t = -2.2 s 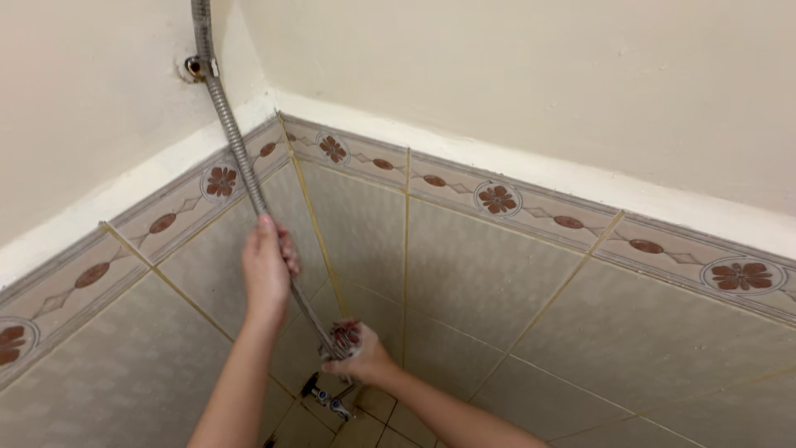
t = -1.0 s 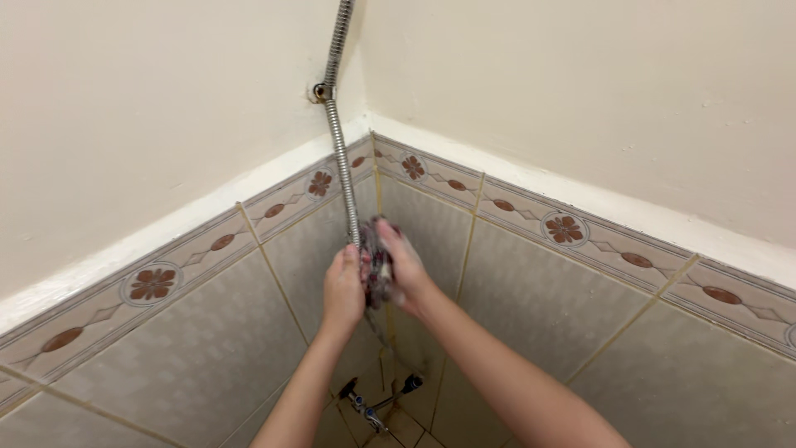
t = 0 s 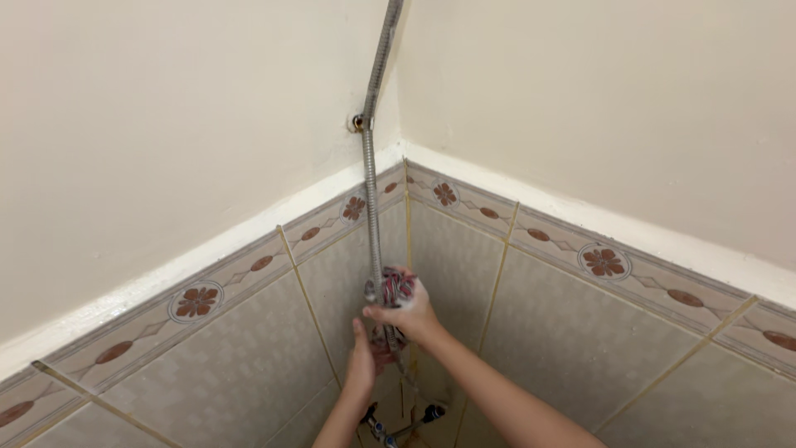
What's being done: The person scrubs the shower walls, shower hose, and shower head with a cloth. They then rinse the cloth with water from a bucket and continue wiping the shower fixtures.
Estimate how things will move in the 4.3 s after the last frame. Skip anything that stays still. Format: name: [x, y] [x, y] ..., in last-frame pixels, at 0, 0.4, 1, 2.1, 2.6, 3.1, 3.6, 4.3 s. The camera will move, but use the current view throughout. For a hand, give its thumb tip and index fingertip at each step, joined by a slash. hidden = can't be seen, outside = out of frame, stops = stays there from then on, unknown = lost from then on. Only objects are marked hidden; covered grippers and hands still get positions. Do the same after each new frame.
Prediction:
gray and red striped cloth: [392, 299] [413, 371] [428, 427] [439, 410] [432, 402] [422, 429] [436, 429] [415, 441]
ribbed metal shower hose: [376, 255] [392, 285] [376, 295] [393, 351] [375, 357] [380, 344] [375, 337] [362, 334]
left hand: [355, 321]/[393, 341] [384, 350]/[385, 345] [409, 400]/[418, 416] [431, 406]/[431, 429] [419, 409]/[419, 428] [426, 413]/[431, 426] [424, 396]/[423, 418] [410, 410]/[415, 426]
right hand: [368, 311]/[385, 272] [398, 383]/[407, 343] outside/[424, 416] [439, 393]/[435, 402] [437, 384]/[434, 390] [424, 416]/[419, 420] [444, 403]/[434, 413] outside/[408, 421]

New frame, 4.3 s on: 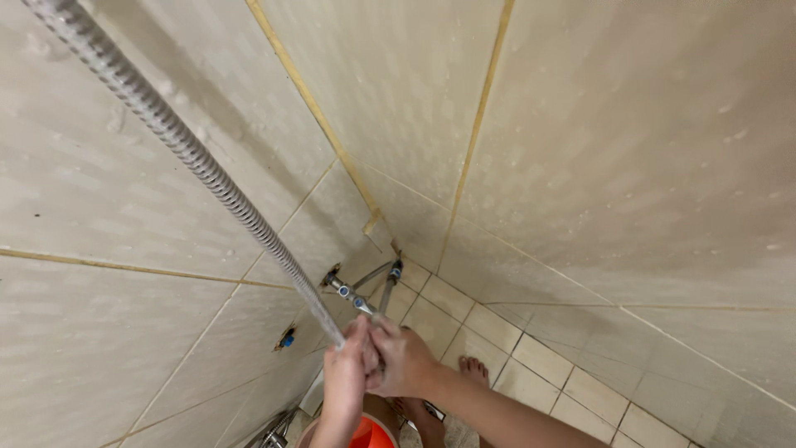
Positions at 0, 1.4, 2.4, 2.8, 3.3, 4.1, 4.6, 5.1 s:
gray and red striped cloth: [374, 351] [382, 310] [391, 295] [382, 282] [402, 271] [401, 305] [387, 306] [382, 329]
ribbed metal shower hose: [259, 230] [220, 247] [246, 241] [246, 234] [251, 236] [246, 236] [244, 237] [254, 241]
left hand: [358, 322]/[368, 342] [332, 331]/[341, 330] [353, 332]/[354, 329] [355, 331]/[357, 329] [353, 324]/[356, 324] [356, 322]/[359, 323] [349, 324]/[350, 325] [347, 330]/[349, 329]
right hand: [363, 379]/[362, 329] [377, 314]/[383, 303] [390, 307]/[383, 288] [382, 300]/[376, 276] [398, 289]/[394, 272] [405, 279]/[406, 281] [395, 278]/[389, 291] [380, 289]/[375, 292]

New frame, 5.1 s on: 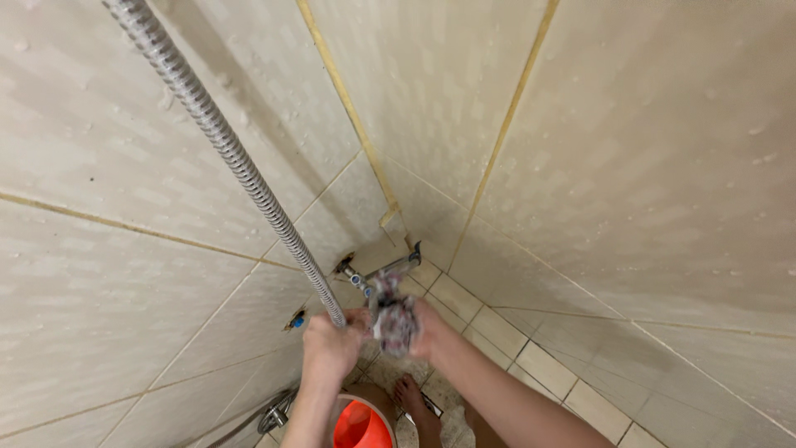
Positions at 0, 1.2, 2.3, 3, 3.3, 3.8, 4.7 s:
gray and red striped cloth: [393, 319] [384, 324] [382, 323] [392, 329] [396, 351] [370, 360] [402, 330]
ribbed metal shower hose: [276, 218] [260, 217] [260, 161] [227, 136] [230, 128] [238, 115] [250, 126]
left hand: [360, 315]/[362, 314] [354, 312]/[352, 313] [349, 290]/[356, 337] [326, 277]/[339, 328] [325, 278]/[342, 325] [312, 286]/[336, 324] [299, 300]/[339, 328]
right hand: [394, 278]/[390, 281] [392, 294]/[382, 308] [380, 316]/[388, 289] [379, 323]/[388, 303] [402, 324]/[387, 328] [369, 315]/[355, 334] [392, 314]/[400, 303]

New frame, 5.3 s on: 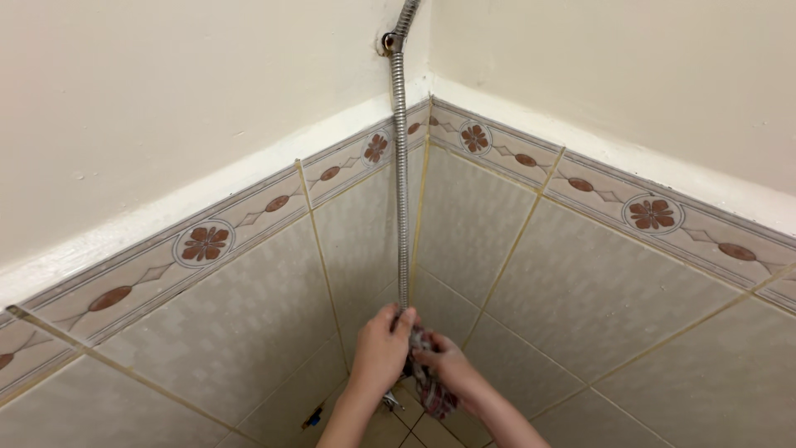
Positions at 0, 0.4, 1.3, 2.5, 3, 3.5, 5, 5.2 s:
gray and red striped cloth: [430, 373] [428, 367] [429, 313] [412, 276] [408, 233] [431, 270] [431, 126] [414, 197]
ribbed metal shower hose: [403, 230] [400, 234] [400, 228] [421, 226] [426, 211] [415, 228] [423, 217] [415, 230]
left hand: [409, 308]/[409, 315] [405, 301]/[400, 298] [413, 293]/[412, 264] [401, 300]/[434, 311] [406, 285]/[424, 304] [412, 299]/[425, 310] [418, 238]/[434, 242] [409, 218]/[422, 229]
right hand: [417, 350]/[418, 335] [417, 346]/[415, 328] [410, 319]/[406, 282] [426, 277]/[405, 246] [423, 240]/[402, 223] [427, 258]/[430, 236] [439, 149]/[441, 120] [428, 202]/[434, 179]

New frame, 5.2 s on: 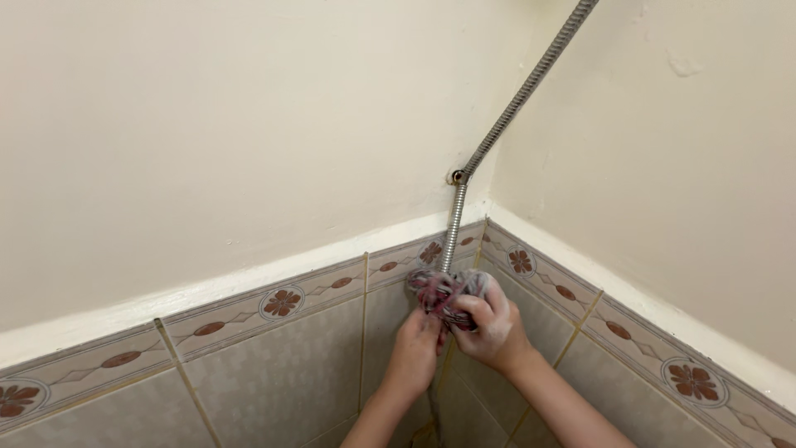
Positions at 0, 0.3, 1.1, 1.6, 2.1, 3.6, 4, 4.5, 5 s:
gray and red striped cloth: [445, 295] [460, 215] [451, 306] [457, 314] [449, 348] [445, 355] [452, 347] [475, 283] [471, 235]
ribbed metal shower hose: [442, 324] [442, 303] [455, 325] [446, 323] [438, 285] [443, 288] [459, 318] [452, 299] [438, 316]
left hand: [438, 311]/[448, 324] [443, 295]/[454, 313] [400, 345]/[415, 380] [441, 318]/[439, 307] [435, 299]/[448, 313] [450, 278]/[437, 273] [459, 270]/[441, 256] [434, 259]/[455, 283] [432, 272]/[447, 296]
right hand: [457, 302]/[466, 285] [462, 240]/[484, 222] [476, 294]/[442, 300] [469, 328]/[465, 308] [435, 374]/[459, 346] [439, 323]/[424, 318] [465, 289]/[439, 310] [471, 272]/[488, 259] [462, 256]/[458, 227]

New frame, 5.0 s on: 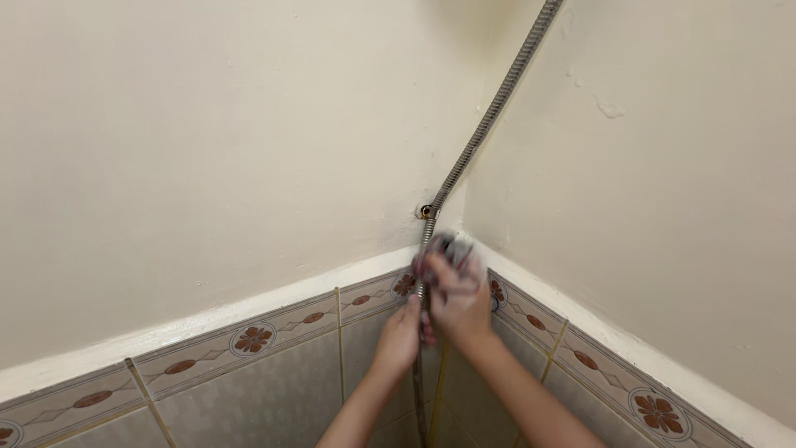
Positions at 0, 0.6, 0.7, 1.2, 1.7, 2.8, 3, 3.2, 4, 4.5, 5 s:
gray and red striped cloth: [445, 259] [436, 252] [441, 275] [443, 278] [442, 254] [462, 282] [455, 292] [462, 257] [483, 166] [480, 189] [493, 200]
ribbed metal shower hose: [420, 339] [421, 320] [423, 323] [430, 319] [449, 327] [443, 331] [433, 328] [437, 320] [435, 280] [438, 289] [450, 296]
left hand: [413, 294]/[429, 319] [413, 298]/[428, 329] [412, 300]/[426, 329] [422, 310]/[442, 332] [440, 322]/[456, 357] [429, 303]/[447, 303] [417, 295]/[443, 310] [438, 284]/[434, 283] [450, 122]/[460, 168] [450, 181]/[457, 170] [458, 198]/[459, 200]
right hand: [438, 279]/[432, 252] [421, 271]/[417, 242] [424, 280]/[408, 255] [461, 265]/[428, 275] [473, 226]/[443, 225] [452, 294]/[467, 267] [445, 297]/[449, 269] [455, 268]/[468, 245] [465, 155]/[492, 146] [484, 141]/[484, 154] [454, 166]/[478, 150]

